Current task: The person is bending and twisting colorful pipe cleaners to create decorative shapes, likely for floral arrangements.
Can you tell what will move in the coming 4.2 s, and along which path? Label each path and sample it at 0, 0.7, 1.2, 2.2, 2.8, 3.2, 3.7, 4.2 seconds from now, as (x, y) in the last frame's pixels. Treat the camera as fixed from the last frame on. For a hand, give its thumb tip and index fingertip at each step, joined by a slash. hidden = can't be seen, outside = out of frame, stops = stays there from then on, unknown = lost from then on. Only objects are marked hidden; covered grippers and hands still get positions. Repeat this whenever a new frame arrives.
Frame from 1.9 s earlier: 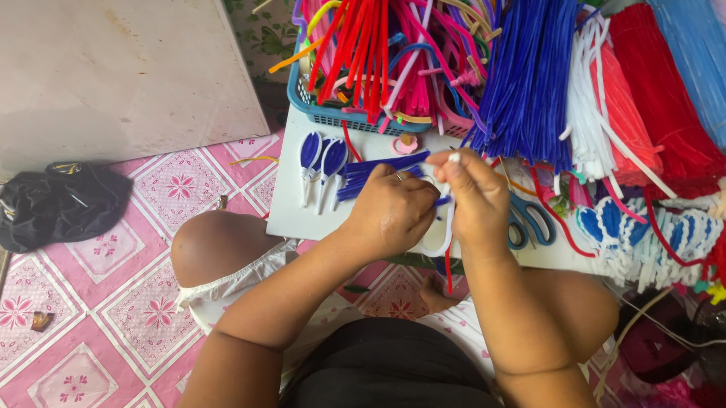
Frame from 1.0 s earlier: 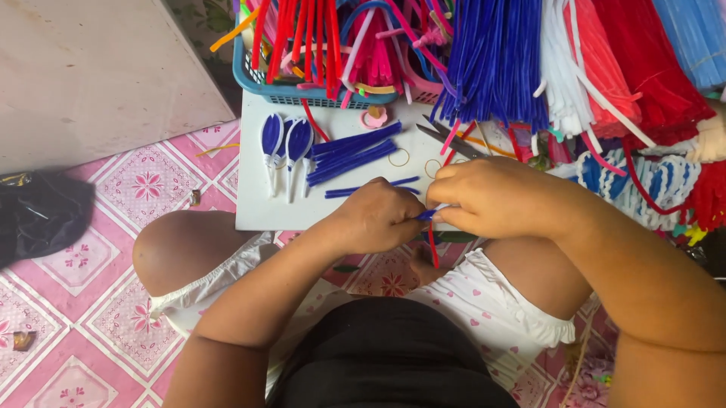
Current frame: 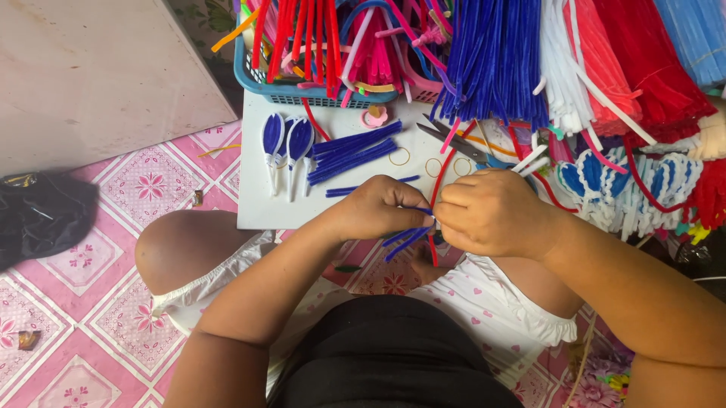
blue and white pipe cleaner petal: (417, 229) (410, 230) (435, 204) (424, 198) (415, 190) (415, 186) (422, 192) (418, 179)
left hand: (429, 218)/(433, 221) (421, 222)/(432, 222) (426, 197)/(423, 201) (423, 201)/(420, 196) (420, 177)/(414, 179) (398, 177)/(402, 160) (406, 193)/(404, 192) (402, 179)/(397, 185)
right hand: (439, 218)/(449, 219) (447, 215)/(441, 211) (437, 200)/(447, 222) (434, 189)/(443, 190) (420, 185)/(426, 190) (435, 179)/(433, 180) (434, 177)/(442, 193) (408, 201)/(410, 215)

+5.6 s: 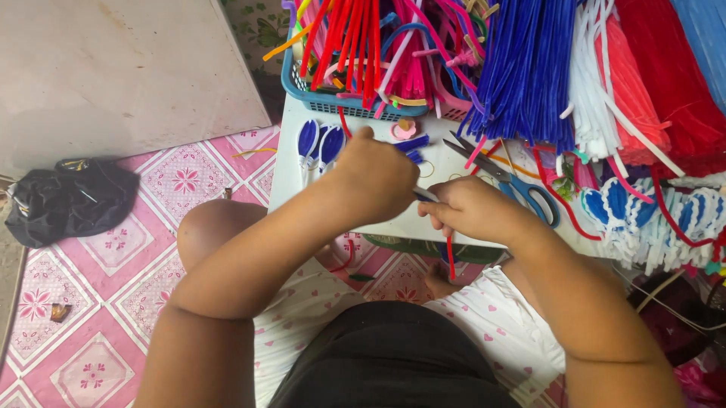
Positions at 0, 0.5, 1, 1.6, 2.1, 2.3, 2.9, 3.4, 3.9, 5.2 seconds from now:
blue and white pipe cleaner petal: (424, 196) (414, 225) (409, 232) (411, 228) (410, 228) (408, 228) (425, 206) (423, 207) (428, 227) (423, 230)
left hand: (404, 194)/(397, 187) (438, 225)/(441, 234) (441, 227)/(443, 240) (439, 215)/(446, 218) (436, 219)/(440, 226) (436, 216)/(435, 228) (426, 208)/(416, 224) (420, 213)/(417, 221) (424, 233)/(423, 236) (416, 220)/(413, 220)
right hand: (418, 209)/(437, 229) (451, 216)/(431, 196) (445, 208)/(440, 205) (451, 201)/(448, 205) (464, 189)/(465, 192) (456, 206)/(455, 211) (444, 221)/(446, 223) (435, 213)/(446, 212) (431, 215)/(439, 215) (432, 224)/(432, 222)

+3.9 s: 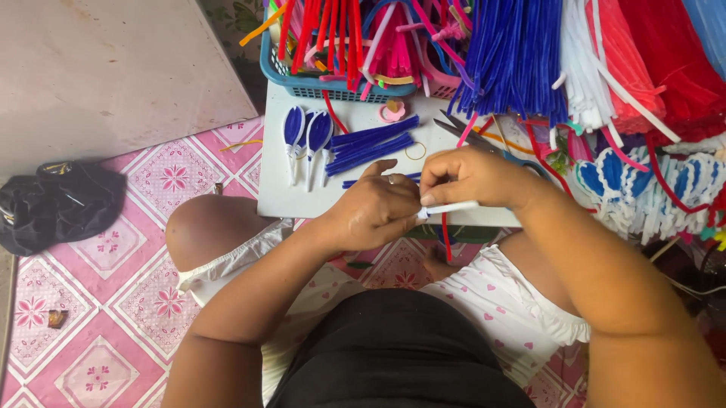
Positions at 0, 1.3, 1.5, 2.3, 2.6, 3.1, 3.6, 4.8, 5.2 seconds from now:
blue and white pipe cleaner petal: (420, 212) (417, 215) (418, 145) (412, 205) (413, 217) (414, 215) (414, 179) (304, 132) (308, 128)
long blue pipe cleaner: hidden hidden hidden hidden hidden hidden hidden (511, 56) (571, 11)
left hand: (417, 218)/(416, 222) (408, 206)/(406, 206) (405, 169)/(367, 94) (418, 203)/(409, 211) (422, 211)/(413, 217) (427, 209)/(430, 209) (409, 186)/(407, 188) (297, 130)/(286, 135) (356, 162)/(359, 158)
right hand: (423, 199)/(431, 199) (425, 209)/(425, 207) (433, 177)/(434, 185) (438, 177)/(422, 173) (436, 191)/(423, 185) (435, 190)/(421, 185) (426, 169)/(425, 166) (502, 60)/(518, 61) (587, 76)/(589, 73)

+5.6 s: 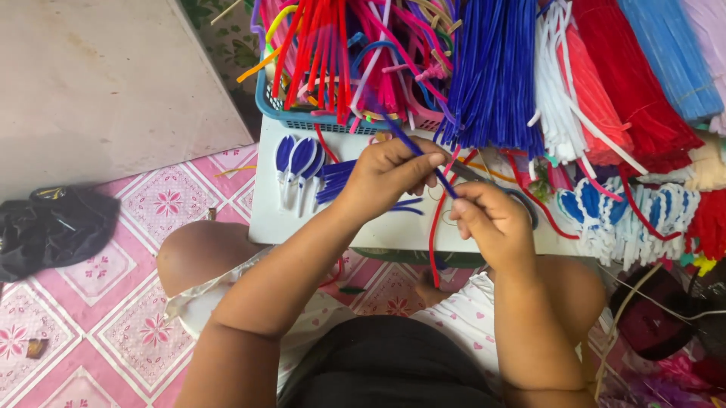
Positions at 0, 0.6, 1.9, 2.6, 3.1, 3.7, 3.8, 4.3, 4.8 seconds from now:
long blue pipe cleaner: (414, 147) (333, 139) (399, 81) (374, 112) (360, 156) (365, 187) (365, 180) (344, 147) (379, 176)
short blue pipe cleaner: (404, 210) (404, 210) (404, 210) (404, 210) (404, 210) (404, 210) (404, 210) (368, 212) (409, 176)
left hand: (440, 158)/(445, 157) (381, 166)/(387, 163) (402, 174)/(396, 173) (407, 192)/(407, 185) (398, 202)/(403, 187) (330, 148)/(336, 144) (331, 146)/(336, 141) (344, 140)/(349, 138) (386, 175)/(386, 168)
right hand: (458, 201)/(453, 192) (430, 215)/(429, 217) (427, 180)/(427, 177) (412, 197)/(413, 198) (414, 210)/(412, 228) (411, 223)/(412, 236) (415, 220)/(416, 232) (397, 215)/(396, 207) (426, 190)/(428, 182)

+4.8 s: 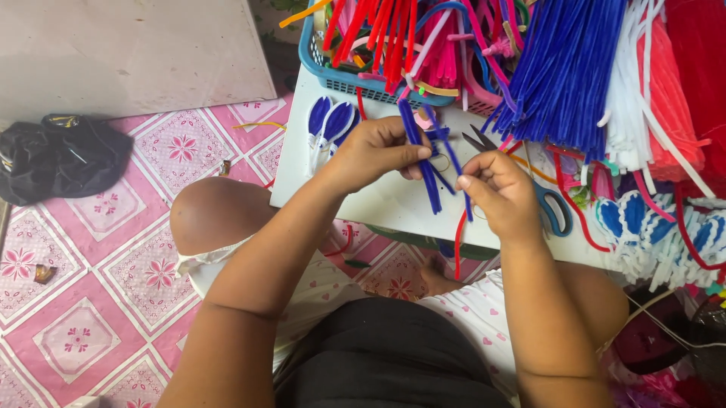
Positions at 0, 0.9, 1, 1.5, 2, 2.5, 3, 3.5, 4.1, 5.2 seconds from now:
long blue pipe cleaner: (420, 156) (422, 163) (423, 164) (415, 166) (418, 157) (429, 160) (430, 171) (440, 211) (446, 188) (441, 167)
short blue pipe cleaner: (451, 161) (440, 180) (442, 180) (435, 189) (426, 165) (436, 163) (437, 173) (440, 211) (450, 191) (451, 170)
left hand: (428, 156)/(428, 148) (431, 153)/(435, 147) (430, 155)/(435, 149) (419, 160)/(425, 152) (425, 151)/(429, 145) (439, 156)/(439, 152) (423, 141)/(422, 124) (433, 211)/(433, 211) (440, 185)/(436, 185) (452, 153)/(448, 159)
right hand: (461, 178)/(465, 169) (460, 220)/(453, 209) (457, 221)/(452, 207) (458, 217)/(446, 213) (447, 205)/(446, 192) (434, 177)/(422, 170) (445, 195)/(444, 205) (457, 211)/(466, 225) (455, 191)/(452, 190) (425, 183)/(419, 197)

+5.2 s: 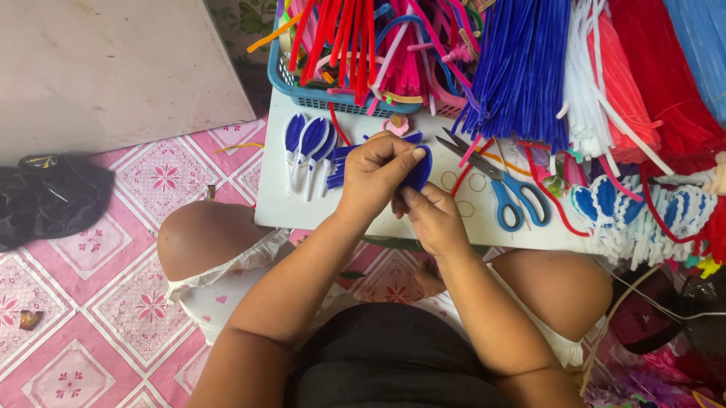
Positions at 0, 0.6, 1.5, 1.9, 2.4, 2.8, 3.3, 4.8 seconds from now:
long blue pipe cleaner: (415, 170) (419, 157) (399, 140) (397, 138) (391, 131) (390, 125) stops
short blue pipe cleaner: (419, 171) (423, 162) (404, 143) (401, 141) (396, 134) (394, 129) (392, 120) (387, 124)
long white pipe cleaner: hidden hidden (587, 49) (617, 16) outside (457, 167) (453, 179) (440, 196)
left hand: (423, 156)/(420, 161) (438, 151)/(435, 172) (407, 131)/(420, 137) (404, 129)/(417, 138) (406, 121)/(417, 127) (400, 117)/(396, 136) (398, 119)/(395, 126) (385, 119)/(380, 125)
right hand: (403, 187)/(399, 201) (434, 194)/(431, 185) (569, 53)/(593, 57) (623, 21)/(622, 24) outside (440, 165)/(436, 162) (440, 165)/(444, 169) (576, 149)/(550, 147)

